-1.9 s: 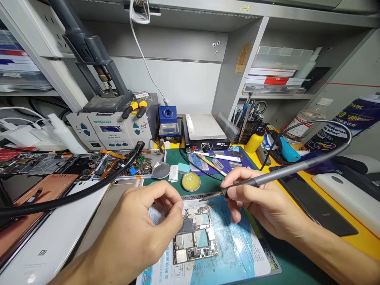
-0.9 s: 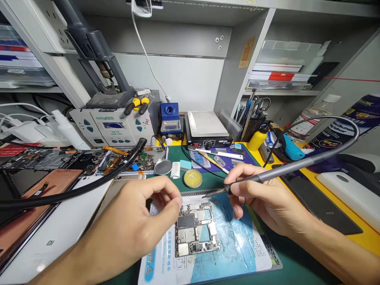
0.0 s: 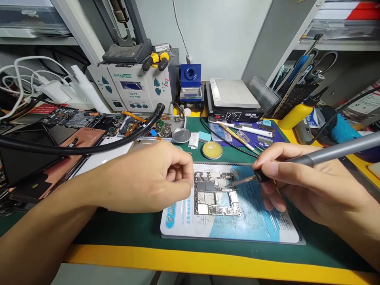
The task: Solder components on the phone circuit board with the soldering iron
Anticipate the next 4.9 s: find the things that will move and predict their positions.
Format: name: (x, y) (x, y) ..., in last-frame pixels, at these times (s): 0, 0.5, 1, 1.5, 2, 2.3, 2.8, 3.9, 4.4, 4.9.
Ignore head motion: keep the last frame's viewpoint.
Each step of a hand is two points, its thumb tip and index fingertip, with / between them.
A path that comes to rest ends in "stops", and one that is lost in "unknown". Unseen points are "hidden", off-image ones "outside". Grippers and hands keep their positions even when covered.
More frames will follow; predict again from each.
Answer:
gray soldering iron: (300, 162) (296, 173) (293, 179) (292, 181) (283, 193) stops
thin solder wire: hidden hidden hidden hidden hidden hidden (182, 192) (200, 192) (196, 184) (196, 183)
right hand: (248, 168)/(261, 174) (237, 185)/(254, 182) (233, 189)/(251, 185) (232, 191)/(250, 193) (232, 196)/(234, 200) (237, 194)/(228, 200) (236, 197)/(227, 201) stops

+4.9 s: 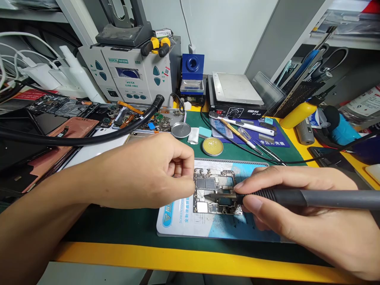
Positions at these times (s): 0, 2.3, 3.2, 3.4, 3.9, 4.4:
gray soldering iron: (289, 197) (268, 139) (357, 204) (349, 200) outside (377, 213)
thin solder wire: (195, 180) hidden (234, 186) (236, 184) (243, 180) (243, 179)
left hand: (183, 193)/(173, 192) (171, 193)/(167, 172) (232, 171)/(217, 172) (234, 175)/(219, 174) (234, 167)/(218, 165) (230, 165)/(216, 164)
right hand: (235, 197)/(231, 200) (219, 149)/(210, 137) (253, 203)/(248, 166) (257, 190)/(256, 166) (283, 209)/(285, 173) (278, 193)/(280, 165)

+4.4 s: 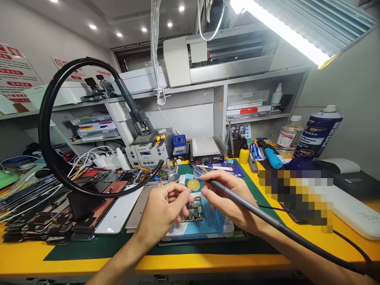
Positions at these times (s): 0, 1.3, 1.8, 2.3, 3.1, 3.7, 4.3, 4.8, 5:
gray soldering iron: (229, 193) (228, 192) (227, 191) (228, 188) (229, 184) (229, 184) (229, 186) (228, 189) (228, 189)
thin solder wire: (196, 195) (200, 195) (199, 196) (197, 195) (187, 207) (187, 212) (183, 208) (179, 203) (182, 202)

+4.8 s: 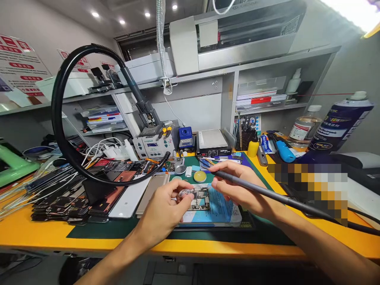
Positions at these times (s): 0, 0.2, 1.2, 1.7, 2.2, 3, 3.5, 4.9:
gray soldering iron: (237, 180) (238, 181) (237, 182) (237, 182) (238, 179) (235, 190) (235, 191) (233, 185)
thin solder wire: (186, 193) (190, 192) (193, 192) (189, 190) (188, 196) (198, 220) (194, 227) (196, 208)
left hand: (195, 191)/(191, 192) (196, 191)/(192, 194) (193, 188)/(192, 195) (187, 183)/(188, 185) (189, 185)/(189, 191) (212, 207)/(203, 220) (207, 202)/(201, 217) (193, 180)/(193, 188)
right hand: (205, 183)/(208, 173) (206, 184)/(208, 174) (207, 185)/(209, 175) (206, 186)/(209, 176) (205, 182)/(208, 171) (200, 203)/(202, 184) (200, 203)/(204, 188) (201, 194)/(205, 180)

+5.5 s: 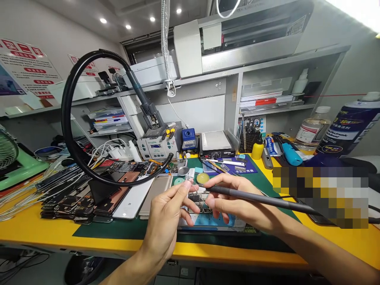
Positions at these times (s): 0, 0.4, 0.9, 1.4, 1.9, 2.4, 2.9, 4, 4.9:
gray soldering iron: (235, 193) (237, 195) (238, 195) (237, 197) (234, 186) (230, 172) (226, 189) (226, 194) (223, 196)
thin solder wire: (191, 183) (198, 188) (202, 196) (207, 200) (197, 193) (184, 178) (182, 194) (186, 201) (189, 205)
left hand: (192, 177)/(193, 184) (198, 180)/(196, 190) (199, 192)/(198, 196) (209, 196)/(203, 204) (195, 192)/(186, 208) (186, 178)/(177, 190) (179, 192)/(175, 200) (179, 194)/(179, 207) (189, 204)/(185, 205)
right hand: (198, 204)/(202, 191) (199, 203)/(204, 190) (204, 200)/(207, 188) (201, 202)/(205, 189) (202, 196)/(208, 182) (208, 172)/(213, 180) (204, 194)/(214, 197) (202, 208)/(215, 201) (200, 210)/(209, 204)

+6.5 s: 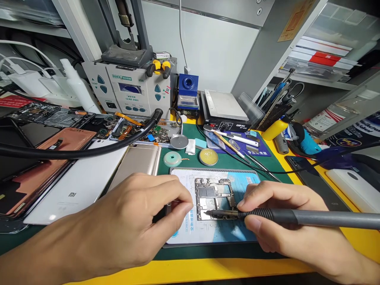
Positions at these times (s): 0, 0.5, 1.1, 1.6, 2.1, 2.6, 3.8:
gray soldering iron: (283, 216) (284, 216) (283, 216) (283, 216) (282, 216) (282, 216) (276, 187)
right hand: (230, 223)/(238, 217) (228, 223)/(239, 217) (231, 222)/(242, 217) (228, 224)/(237, 219) (229, 224)/(236, 219) (229, 223)/(237, 218) (231, 198)/(242, 192)

